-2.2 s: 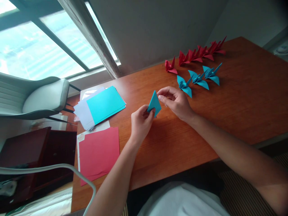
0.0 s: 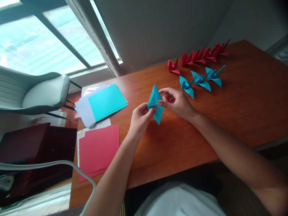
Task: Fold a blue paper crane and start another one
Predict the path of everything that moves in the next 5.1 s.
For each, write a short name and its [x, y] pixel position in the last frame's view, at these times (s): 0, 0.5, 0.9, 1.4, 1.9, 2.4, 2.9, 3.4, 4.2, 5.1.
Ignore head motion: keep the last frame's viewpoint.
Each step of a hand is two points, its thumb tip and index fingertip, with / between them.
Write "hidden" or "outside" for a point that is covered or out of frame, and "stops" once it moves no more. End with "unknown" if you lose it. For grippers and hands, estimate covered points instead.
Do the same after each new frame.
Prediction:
partly folded blue origami paper: [156, 104] [161, 109] [162, 108] [161, 110] [161, 107] [159, 110] [167, 97] [164, 103] [156, 104] [156, 105]
left hand: [158, 107]/[157, 107] [162, 108]/[161, 113] [157, 104]/[157, 116] [165, 110]/[163, 116] [168, 113]/[163, 112] [170, 117]/[162, 118] [163, 116]/[162, 107] [162, 116]/[162, 101] [159, 107]/[161, 107] [160, 106]/[162, 107]
right hand: [156, 104]/[157, 97] [156, 104]/[162, 107] [158, 101]/[163, 107] [158, 101]/[167, 109] [158, 98]/[166, 106] [156, 104]/[167, 112] [169, 85]/[181, 98] [158, 97]/[167, 104] [155, 103]/[155, 104] [161, 96]/[160, 91]

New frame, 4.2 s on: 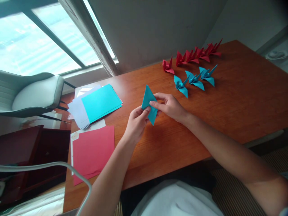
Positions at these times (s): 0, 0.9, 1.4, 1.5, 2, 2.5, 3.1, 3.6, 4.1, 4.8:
partly folded blue origami paper: [150, 104] [150, 105] [152, 104] [153, 104] [152, 105] [151, 105] [146, 103] [141, 102] [143, 103] [150, 103]
left hand: [153, 107]/[156, 107] [154, 106]/[157, 107] [156, 108]/[158, 109] [156, 108]/[158, 109] [152, 107]/[158, 108] [153, 108]/[157, 107] [152, 107]/[151, 108] [139, 105]/[140, 108] [141, 101]/[147, 105] [147, 103]/[150, 110]
right hand: [149, 103]/[149, 104] [155, 96]/[154, 91] [155, 96]/[156, 92] [154, 97]/[156, 92] [153, 99]/[155, 91] [154, 101]/[153, 98] [151, 110]/[143, 110] [150, 115]/[138, 112] [154, 98]/[152, 98] [150, 101]/[154, 101]

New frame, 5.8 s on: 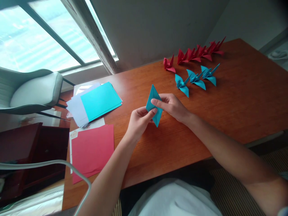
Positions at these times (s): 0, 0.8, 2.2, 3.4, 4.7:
partly folded blue origami paper: [154, 106] [156, 108] [154, 109] [160, 98] [151, 118]
left hand: [159, 109]/[158, 112] [158, 108]/[160, 112] [162, 112]/[159, 113] [162, 111]/[161, 114] [146, 127]/[153, 120]
right hand: [151, 101]/[157, 109] [152, 97]/[159, 108] [151, 100]/[158, 110] [161, 87]/[171, 101] [158, 123]/[154, 121]

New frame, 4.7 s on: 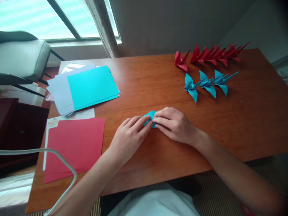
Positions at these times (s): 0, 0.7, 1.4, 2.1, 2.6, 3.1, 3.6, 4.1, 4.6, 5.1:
left hand: [144, 129]/[153, 122] [149, 130]/[153, 126] [150, 122]/[152, 123] [151, 120]/[151, 123] [151, 120]/[151, 123] [151, 120]/[151, 121] [151, 120]/[152, 120] [151, 121]/[152, 120] [149, 121]/[152, 121] [153, 132]/[157, 125]
right hand: [158, 125]/[153, 123] [161, 125]/[156, 126] [159, 119]/[159, 123] [158, 119]/[158, 122] [158, 119]/[158, 121] [161, 119]/[157, 121] [159, 120]/[157, 120] [160, 121]/[157, 120] [160, 120]/[156, 119] [162, 119]/[152, 116]

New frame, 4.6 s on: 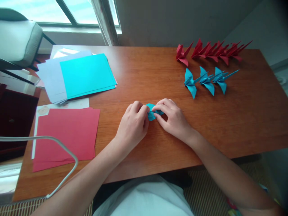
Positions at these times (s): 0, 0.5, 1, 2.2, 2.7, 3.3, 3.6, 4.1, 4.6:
left hand: [145, 115]/[148, 114] [148, 125]/[153, 119] [146, 124]/[146, 114] [140, 120]/[144, 118] [143, 119]/[145, 118] [141, 115]/[144, 116] [143, 115]/[144, 117] stops
right hand: [156, 114]/[152, 113] [158, 113]/[149, 110] [161, 114]/[155, 116] [154, 119]/[151, 120] [153, 116]/[152, 118] [152, 114]/[154, 117] stops

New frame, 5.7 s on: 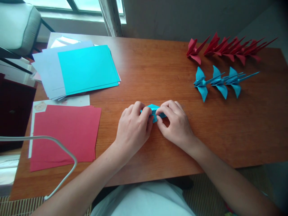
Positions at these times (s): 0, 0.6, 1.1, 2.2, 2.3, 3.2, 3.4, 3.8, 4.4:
partly folded blue origami paper: [154, 113] [154, 113] [153, 113] [155, 114] [155, 114] [160, 116] [153, 115] [149, 118] [146, 128]
left hand: [151, 116]/[150, 116] [150, 116]/[149, 116] [148, 117]/[149, 115] [141, 119]/[149, 116] [145, 120]/[151, 117] [156, 120]/[159, 114] [148, 111]/[152, 105] [152, 120]/[155, 106] [154, 124]/[153, 105]
right hand: [161, 117]/[157, 117] [158, 115]/[158, 116] [159, 115]/[158, 116] [163, 114]/[161, 106] [159, 117]/[159, 107] [159, 127]/[160, 108] [154, 141]/[159, 111] [165, 129]/[149, 126] [161, 125]/[151, 126]

